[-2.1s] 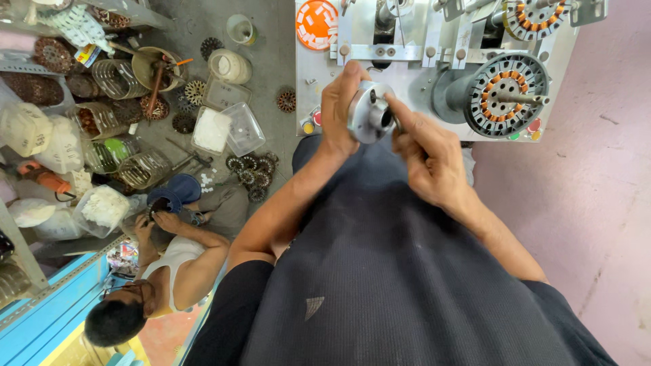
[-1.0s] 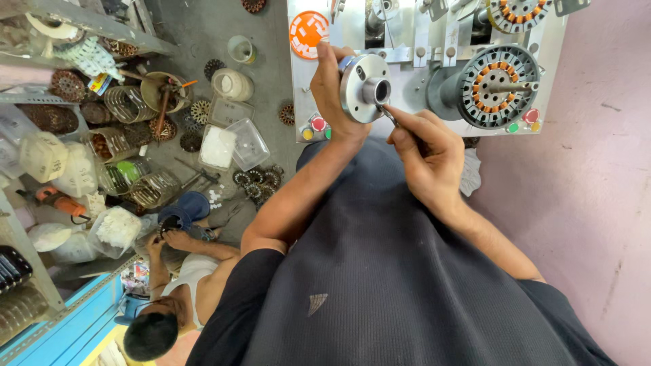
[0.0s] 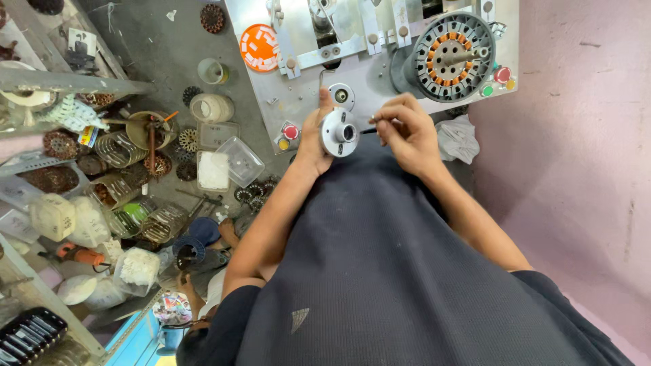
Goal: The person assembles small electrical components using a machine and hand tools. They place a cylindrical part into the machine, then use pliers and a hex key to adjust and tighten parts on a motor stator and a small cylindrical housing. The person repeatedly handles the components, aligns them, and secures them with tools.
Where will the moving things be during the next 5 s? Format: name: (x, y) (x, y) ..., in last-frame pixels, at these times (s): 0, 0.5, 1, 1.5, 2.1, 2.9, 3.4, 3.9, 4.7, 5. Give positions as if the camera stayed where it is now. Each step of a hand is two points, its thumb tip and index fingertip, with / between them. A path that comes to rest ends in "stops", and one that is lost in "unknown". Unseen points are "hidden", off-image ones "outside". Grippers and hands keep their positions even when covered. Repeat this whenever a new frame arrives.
round flanged metal fixture: (340, 133) (366, 128) (518, 88) outside outside outside outside (617, 40) (624, 24) (616, 19)
silver hex key: (372, 124) (375, 106) (377, 92) stops
small square metal block: (497, 29) (497, 29) (497, 29) (497, 29) (542, 34) (650, 47) (599, 61) (595, 57) (593, 47) (587, 44)
left hand: (321, 91)/(337, 117) (358, 87)/(363, 106) (488, 45)/(507, 64) (596, 35)/(581, 53) (521, 35)/(528, 28) outside (633, 41)/(616, 43) (625, 43)/(609, 46) (635, 23)/(614, 31) (632, 17)/(610, 27)
right hand: (379, 123)/(376, 118) (378, 102)/(376, 95) (515, 123)/(558, 76) outside outside outside outside outside/(622, 28) outside/(637, 12) outside/(629, 9)

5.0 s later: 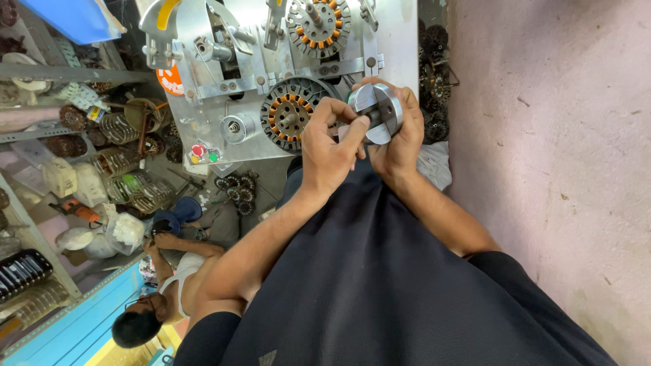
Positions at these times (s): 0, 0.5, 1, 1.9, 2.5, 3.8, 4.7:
round flanged metal fixture: (376, 112) (369, 123) (363, 130) (342, 112) (244, 111) (106, 144) (76, 141)
left hand: (363, 118)/(352, 123) (322, 105)/(330, 108) (327, 115)/(330, 100) (304, 94)/(298, 78) (204, 88)/(200, 77) (96, 141)/(97, 128) (99, 140)/(110, 117)
right hand: (405, 92)/(390, 104) (401, 104)/(391, 118) (399, 110)/(388, 124) (378, 93)/(377, 109) (262, 91)/(274, 109) (101, 122)/(112, 139) (33, 152)/(26, 145)

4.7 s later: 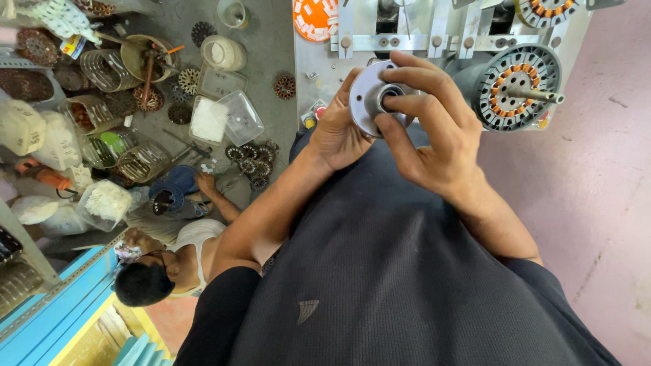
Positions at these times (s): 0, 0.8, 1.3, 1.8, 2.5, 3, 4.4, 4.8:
round flanged metal fixture: (380, 99) (381, 116) (385, 112) (371, 104) (367, 104) (378, 109) (391, 117) (391, 118)
silver hex key: (421, 106) (421, 106) (421, 106) (421, 106) (431, 77) (442, 109) (439, 145) (440, 132)
left hand: (359, 98)/(367, 69) (353, 116)/(364, 86) (354, 109)/(368, 76) (343, 109)/(358, 73) (343, 108)/(353, 79) (355, 110)/(362, 80) (365, 109)/(378, 88) (370, 111)/(379, 90)
right hand: (382, 109)/(395, 98) (488, 321)/(509, 311) (530, 316)/(538, 332) (460, 100)/(468, 91) (458, 89)/(457, 83) (435, 123)/(442, 123) (438, 158)/(447, 124) (432, 151)/(452, 135)

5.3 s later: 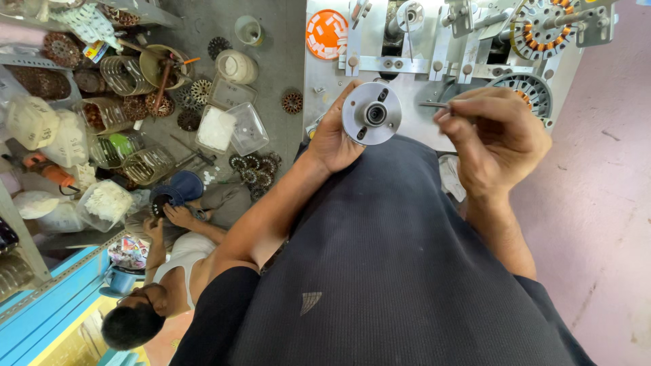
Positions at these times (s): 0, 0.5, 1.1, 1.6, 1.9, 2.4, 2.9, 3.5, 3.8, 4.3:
round flanged metal fixture: (371, 114) (369, 114) (368, 113) (367, 105) (368, 91) (371, 100) (378, 103) (372, 107) (373, 106) (380, 88)
silver hex key: (435, 105) (389, 120) (379, 128) (386, 109) (395, 100) (407, 140) (400, 123) (402, 96) (399, 100) (406, 80)
left hand: (355, 101)/(366, 89) (350, 98)/(362, 96) (357, 91)/(371, 94) (353, 84)/(386, 83) (349, 70)/(378, 60) (359, 69)/(392, 66) (355, 78)/(396, 69) (365, 76)/(394, 79) (367, 78)/(395, 83) (367, 66)/(387, 58)
right hand: (438, 112)/(455, 105) (390, 128)/(393, 111) (386, 133)/(385, 124) (389, 115)/(393, 105) (397, 105)/(403, 94) (390, 125)/(393, 109) (408, 130)/(410, 120) (416, 100)/(412, 93) (418, 103)/(412, 98) (415, 86)/(413, 79)

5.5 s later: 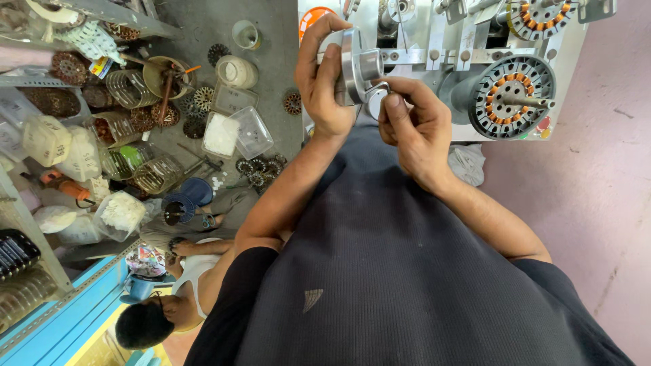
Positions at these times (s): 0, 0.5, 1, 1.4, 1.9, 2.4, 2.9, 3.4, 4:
round flanged metal fixture: (352, 67) (354, 66) (361, 74) (372, 97) (370, 97) (377, 104) (424, 119) (452, 135) (463, 139)
silver hex key: (380, 87) (385, 90) (407, 139) (402, 138) (414, 114) (425, 84) (472, 114) hidden hidden
left hand: (328, 50)/(344, 32) (334, 49)/(346, 26) (352, 56)/(355, 40) (372, 76)/(380, 62) (372, 77)/(376, 69) (383, 88)/(385, 76) (435, 119)/(435, 70) (463, 148)/(479, 95) (469, 151)/(474, 102)
right hand: (392, 97)/(381, 82) (398, 99)/(395, 81) (384, 154)/(388, 100) (385, 142)/(411, 85) (392, 111)/(396, 103) (429, 97)/(435, 89) (449, 97)/(412, 89) (474, 118)/(440, 102) (489, 130)/(461, 106)

